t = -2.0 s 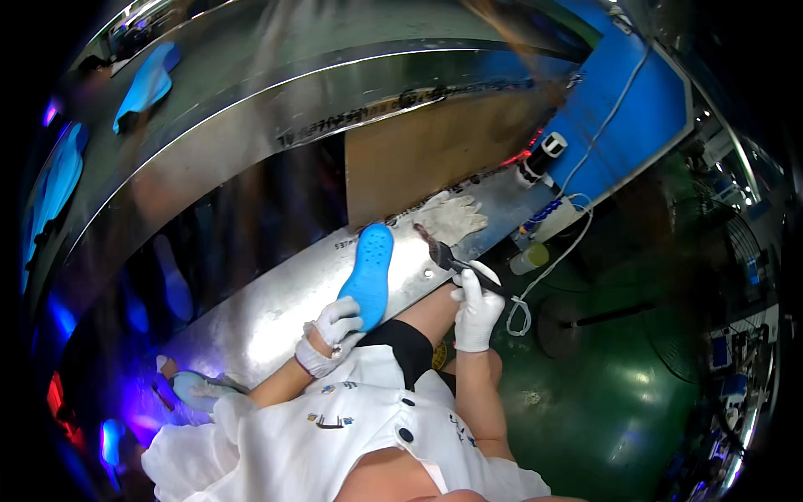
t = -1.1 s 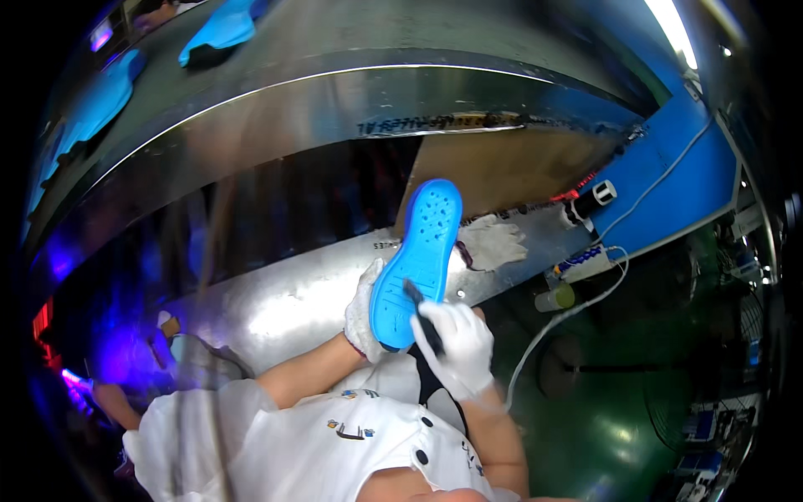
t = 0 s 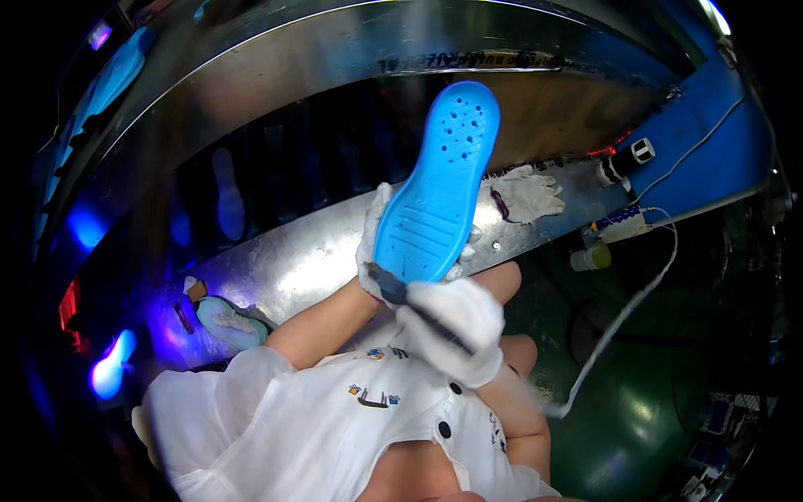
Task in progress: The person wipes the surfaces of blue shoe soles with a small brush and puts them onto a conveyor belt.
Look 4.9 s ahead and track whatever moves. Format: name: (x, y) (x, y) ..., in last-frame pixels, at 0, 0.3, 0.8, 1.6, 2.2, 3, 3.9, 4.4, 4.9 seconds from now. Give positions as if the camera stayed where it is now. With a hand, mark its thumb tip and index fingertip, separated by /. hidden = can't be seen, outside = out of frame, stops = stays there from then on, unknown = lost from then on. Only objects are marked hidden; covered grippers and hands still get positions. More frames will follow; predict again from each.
blue shoe sole: (439, 188) (436, 190) (435, 222) (436, 202) (394, 187) outside (168, 40) (101, 126) (117, 100)
small black brush with tube: (424, 310) (421, 305) (382, 298) (414, 258) (425, 280) (546, 256) (447, 246) (440, 257) (456, 253)
left hand: (387, 182)/(461, 193) (369, 173)/(450, 189) (396, 221)/(402, 211) (389, 189)/(404, 182) (362, 168)/(394, 131) outside (164, 73)/(160, 69) (126, 76)/(125, 73) outside
right hand: (422, 300)/(424, 285) (406, 310)/(410, 291) (378, 305)/(370, 289) (407, 277)/(396, 264) (435, 280)/(409, 260) (537, 278)/(555, 250) (443, 253)/(445, 240) (434, 264)/(434, 254) (453, 259)/(454, 248)

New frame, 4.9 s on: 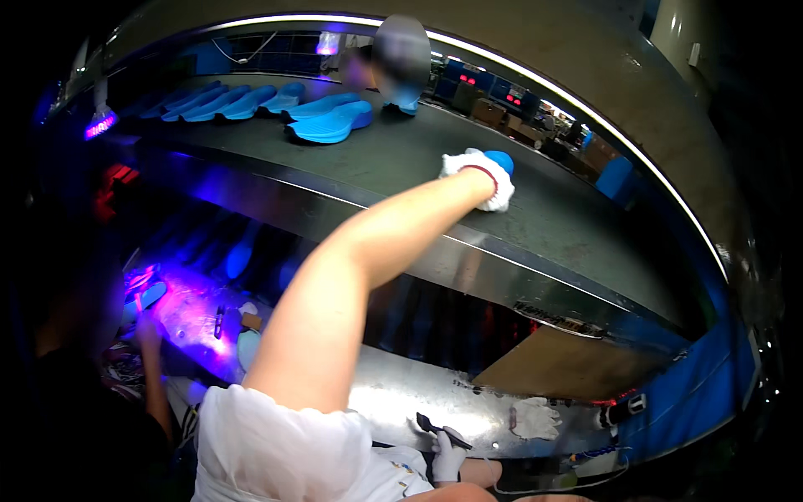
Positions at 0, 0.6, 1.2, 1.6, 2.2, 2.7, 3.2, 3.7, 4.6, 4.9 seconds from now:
blue shoe sole: (492, 172) (391, 150) stops
left hand: (494, 201)/(482, 184) (392, 133)/(380, 139) (371, 98)/(360, 56) (368, 115)/(374, 108) (357, 93)/(351, 75) (369, 114)/(361, 109) (400, 140)/(374, 142) (391, 151)/(358, 153) (347, 140)/(338, 140) (351, 148)/(337, 145)

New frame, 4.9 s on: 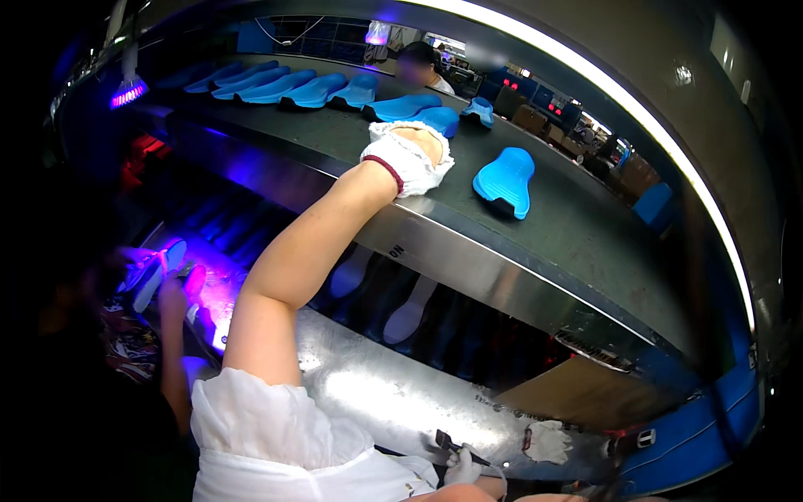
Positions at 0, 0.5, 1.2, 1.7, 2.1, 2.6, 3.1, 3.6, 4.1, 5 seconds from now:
blue shoe sole: (424, 123) (424, 123) (424, 123) (424, 123) (424, 123) (424, 123) (424, 123) (411, 146) stops
left hand: (447, 162)/(430, 154) (464, 135)/(461, 115) (469, 100)/(479, 68) (458, 110)/(444, 105) (448, 155)/(431, 150) (458, 148)/(427, 149) (459, 153)/(425, 152) (456, 118)/(439, 116) (456, 150)/(426, 148) (427, 81)/(421, 55)
right hand: (466, 449)/(467, 444) (466, 448)/(466, 442) (464, 449)/(462, 445) (463, 449)/(462, 445) (458, 448)/(459, 443) (457, 450)/(458, 445) (453, 449)/(453, 444) stops

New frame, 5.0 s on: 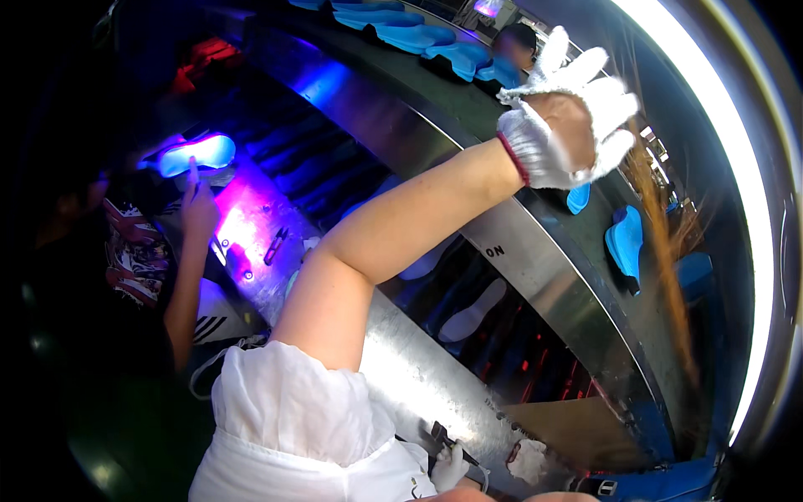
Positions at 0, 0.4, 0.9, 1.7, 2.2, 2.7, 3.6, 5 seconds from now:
blue shoe sole: (578, 188) (585, 197) (589, 197) (584, 203) (607, 204) stops
left hand: (619, 137)/(622, 108) (587, 186)/(567, 173) (621, 167)/(613, 144) (609, 208)/(572, 193) (583, 211)/(558, 188) (572, 212)/(569, 193) (669, 278)/(651, 253) (579, 231)/(585, 222)

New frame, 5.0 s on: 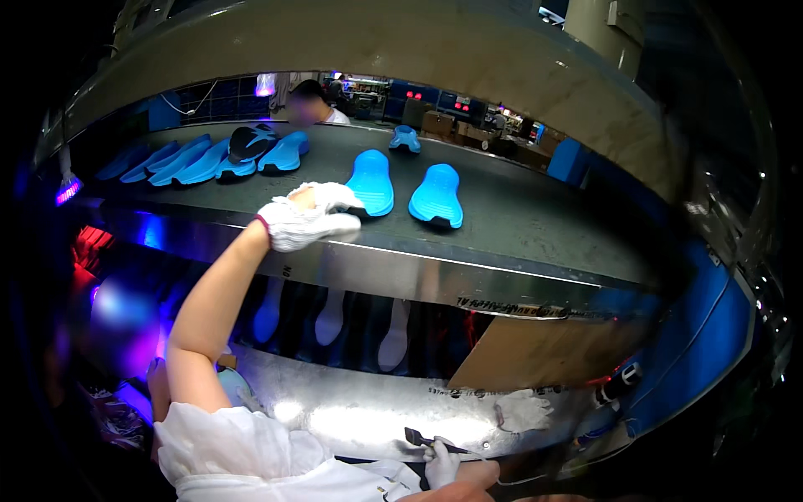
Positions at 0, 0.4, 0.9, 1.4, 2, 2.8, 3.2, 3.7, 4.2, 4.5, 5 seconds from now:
blue shoe sole: (369, 184) (369, 184) (369, 184) (369, 184) (369, 184) (369, 184) (369, 184) (371, 191) (373, 194) (384, 207) (417, 320)
small black brush with tube: (434, 443) (431, 444) (433, 445) (431, 446) (433, 445) (432, 447) (429, 447) (423, 447) (422, 447) (423, 455) (492, 458)
left hand: (338, 221)/(347, 210) (342, 209)/(343, 206) (341, 205)/(335, 203) (344, 212)/(340, 208) (337, 181)/(328, 147) (336, 216)/(344, 202) (336, 213)/(340, 198) (327, 216)/(333, 212) (327, 220)/(331, 214) (336, 235)/(343, 230) (392, 432)/(390, 426)
right hand: (435, 442)/(434, 437) (437, 443)/(436, 438) (438, 441)/(437, 437) (436, 445)/(435, 439) (438, 443)/(437, 438) (436, 445)/(435, 440) (434, 444)/(432, 440) (427, 446)/(427, 441) (422, 447)/(421, 442) (425, 453)/(423, 448) (491, 462)/(496, 453)

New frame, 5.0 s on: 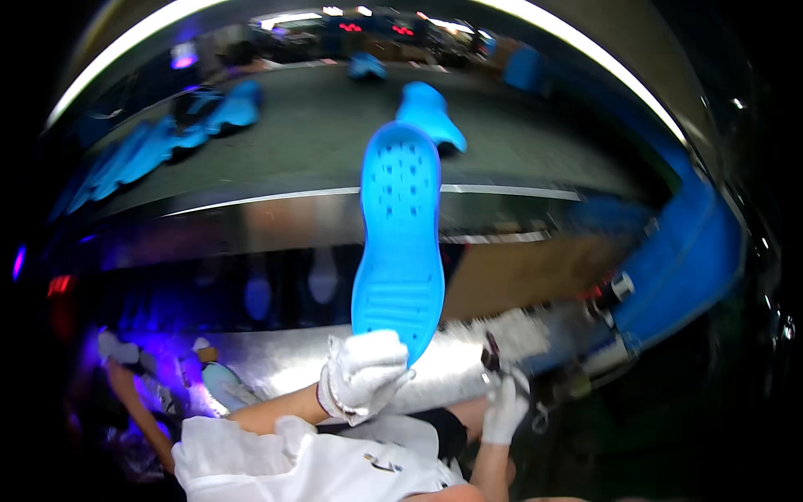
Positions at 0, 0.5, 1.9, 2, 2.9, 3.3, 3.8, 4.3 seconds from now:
blue shoe sole: (400, 245) (442, 356) (470, 351) (472, 350) (467, 351) (468, 342) (477, 369) (473, 367)
small black brush with tube: (506, 374) (502, 361) (499, 390) (460, 407) (451, 426) (455, 412) (456, 404) (475, 409)
left hand: (403, 373)/(400, 369) (406, 345)/(427, 361) (433, 339)/(480, 350) (439, 342)/(484, 360) (433, 332)/(483, 352) (432, 320)/(481, 345) (454, 349)/(471, 348) (453, 368)/(488, 354)
right hand: (506, 378)/(508, 368) (511, 372)/(510, 363) (476, 394)/(486, 387) (464, 399)/(472, 393) (444, 421)/(454, 413) (448, 415)/(455, 407) (438, 415)/(443, 402) (458, 419)/(462, 406)

